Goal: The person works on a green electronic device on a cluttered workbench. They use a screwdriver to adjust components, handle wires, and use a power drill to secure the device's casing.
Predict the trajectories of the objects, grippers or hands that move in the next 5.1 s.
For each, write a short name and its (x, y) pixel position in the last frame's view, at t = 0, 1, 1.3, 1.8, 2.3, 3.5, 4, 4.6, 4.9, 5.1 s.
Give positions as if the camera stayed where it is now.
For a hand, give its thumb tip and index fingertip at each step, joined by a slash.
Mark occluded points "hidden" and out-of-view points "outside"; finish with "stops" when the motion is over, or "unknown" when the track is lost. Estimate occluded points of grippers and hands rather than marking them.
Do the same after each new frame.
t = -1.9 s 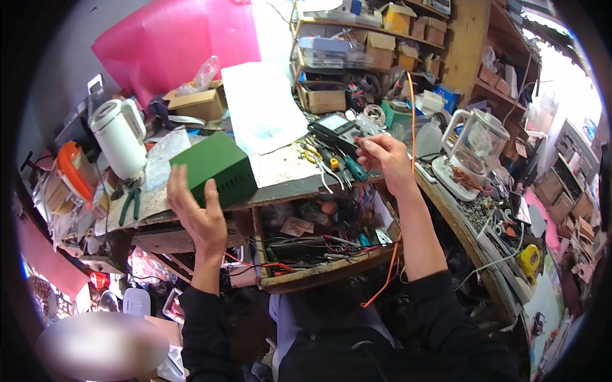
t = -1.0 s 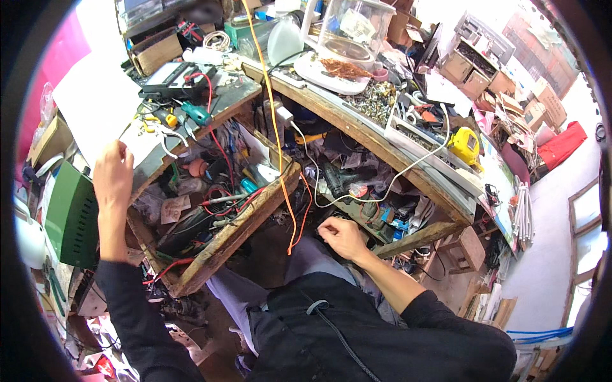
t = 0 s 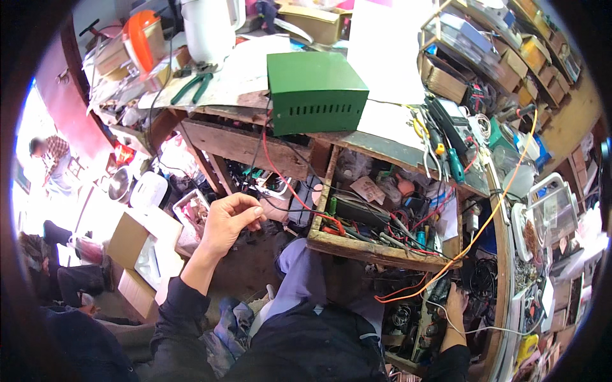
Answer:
black cordless power drill: (441, 289) (436, 331) (428, 341) (411, 364) (422, 367) (433, 254) (393, 231) (386, 231) (388, 198) (384, 183)
left hand: (257, 208)/(259, 207) (276, 85)/(275, 86) (278, 93)/(277, 88) (265, 93)/(265, 91) (233, 89)/(235, 84) (356, 147)/(364, 146) (350, 144)/(356, 143) (354, 144)/(361, 145) (359, 123)/(364, 125) (355, 117)/(360, 119)
right hand: (447, 300)/(454, 286) (434, 351)/(445, 340) (427, 356)/(434, 351) (408, 374)/(418, 369) (413, 372)/(418, 368) (426, 271)/(444, 246) (398, 247)/(418, 205) (398, 242)/(409, 205) (405, 211)/(408, 175) (406, 197)/(404, 162)

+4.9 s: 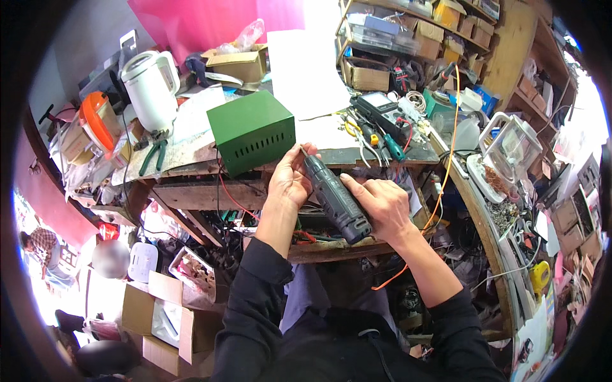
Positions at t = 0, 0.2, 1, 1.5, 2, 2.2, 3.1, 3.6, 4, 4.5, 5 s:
black cordless power drill: (337, 199) (331, 187) (328, 180) (334, 178) (332, 173) (331, 173) (331, 172) (332, 170) (331, 171) (327, 174) (318, 175)
left hand: (296, 145)/(302, 145) (293, 140)/(298, 140) (290, 141)/(295, 139) (245, 153)/(211, 148) (231, 158)/(219, 144) (233, 159)/(216, 134) stops
right hand: (356, 204)/(345, 174) (354, 192)/(340, 164) (349, 185)/(334, 158) (354, 178)/(337, 154) (347, 177)/(345, 157) (348, 177)/(347, 159) (345, 178)/(342, 156) (343, 179)/(349, 160) (343, 178)/(348, 160) (342, 179)/(344, 160) (335, 180)/(341, 167)

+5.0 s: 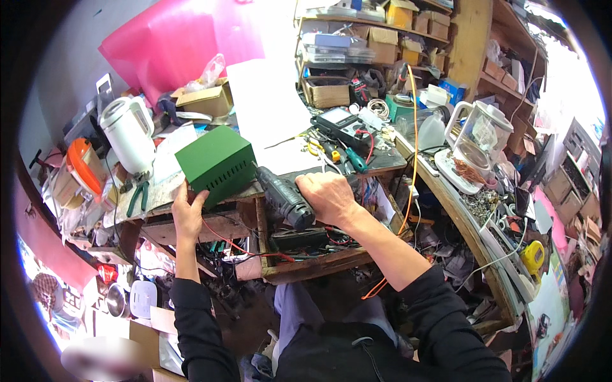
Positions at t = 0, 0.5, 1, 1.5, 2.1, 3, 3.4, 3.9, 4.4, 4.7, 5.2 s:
black cordless power drill: (286, 199) (307, 240) (318, 240) (321, 236) (275, 254) (255, 242) (254, 241) (254, 240) (253, 239) (253, 238) (288, 260)
left hand: (206, 192)/(192, 172) (286, 160)/(286, 156) (305, 149)/(302, 151) (242, 190)/(249, 195) (224, 217)/(231, 214) (222, 201)/(229, 200) (224, 213)/(227, 208) (217, 219)/(211, 203) (217, 219)/(209, 203) (217, 222)/(210, 205) (291, 167)/(290, 164)
right hand: (303, 201)/(307, 188) (325, 242)/(325, 227) (333, 239)/(331, 225) (328, 239)/(332, 222) (290, 256)/(286, 239) (274, 244)/(271, 229) (272, 243)/(269, 228) (272, 242)/(271, 229) (271, 242)/(271, 230) (270, 242)/(270, 229) (302, 251)/(298, 240)

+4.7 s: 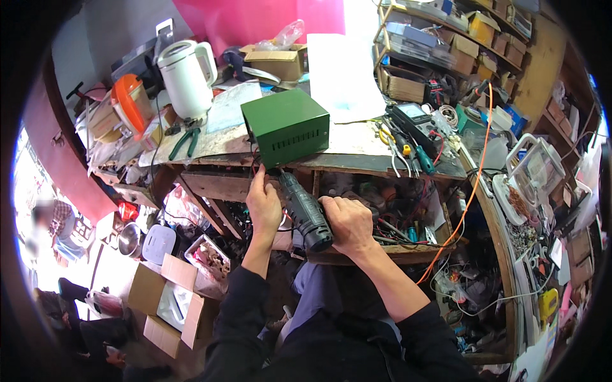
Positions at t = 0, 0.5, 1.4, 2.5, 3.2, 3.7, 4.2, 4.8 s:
black cordless power drill: (305, 211) (335, 241) (340, 247) (302, 200) (303, 192) (307, 198) (309, 210) (311, 213)
left hand: (267, 185)/(263, 166) (359, 148)/(357, 146) (370, 131)/(368, 130) (259, 159)/(260, 152) (256, 159)/(256, 152) (257, 160)/(264, 166) (259, 159)/(267, 162) (265, 158)/(273, 161)
right hand: (322, 219)/(326, 206) (351, 236)/(351, 223) (354, 237)/(351, 223) (315, 211)/(316, 191) (310, 209)/(315, 185) (316, 211)/(318, 190) (318, 223)/(319, 199) (319, 225)/(325, 204)

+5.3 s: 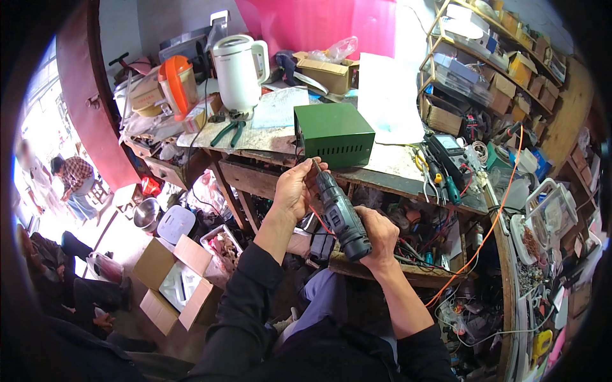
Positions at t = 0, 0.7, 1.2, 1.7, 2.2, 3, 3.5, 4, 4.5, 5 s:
black cordless power drill: (342, 215) (331, 209) (326, 211) (326, 209) (325, 208) (347, 215) (378, 248) (365, 253) (370, 259) (369, 248)
left hand: (308, 159)/(318, 160) (308, 161)/(315, 161) (309, 160)/(317, 159) (309, 160)/(316, 159) (309, 161)/(315, 161) (303, 169)/(308, 163) (363, 170)/(361, 165) (412, 172)/(412, 169) (420, 175)/(415, 173) (333, 173)/(337, 177)
right hand: (348, 229)/(356, 209) (340, 223)/(347, 205) (338, 223)/(345, 205) (336, 225)/(345, 206) (335, 222)/(344, 204) (346, 222)/(362, 205) (386, 249)/(392, 238) (382, 253)/(384, 240) stops

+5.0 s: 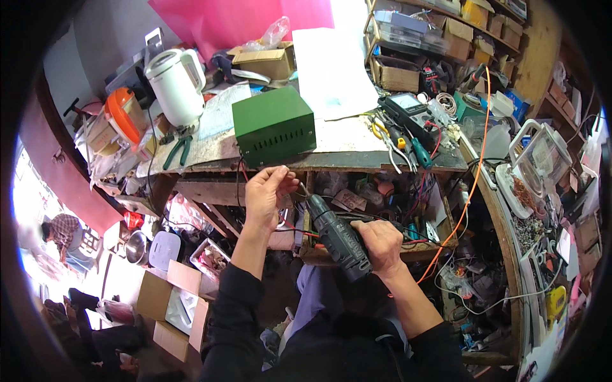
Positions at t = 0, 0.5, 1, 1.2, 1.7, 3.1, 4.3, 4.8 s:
black cordless power drill: (338, 238) (338, 233) (338, 225) (337, 218) (346, 209) (327, 204) stops
left hand: (283, 167)/(288, 169) (296, 173)/(304, 175) (302, 163)/(311, 165) (303, 157)/(313, 158) (306, 147)/(304, 143) (310, 130)/(312, 106) stops
right hand: (353, 239)/(356, 223) (350, 237)/(355, 220) (351, 231)/(358, 213) (352, 224)/(356, 207) (359, 217)/(365, 199) (346, 212)/(346, 194) (344, 207)/(345, 196) (341, 208)/(343, 198)

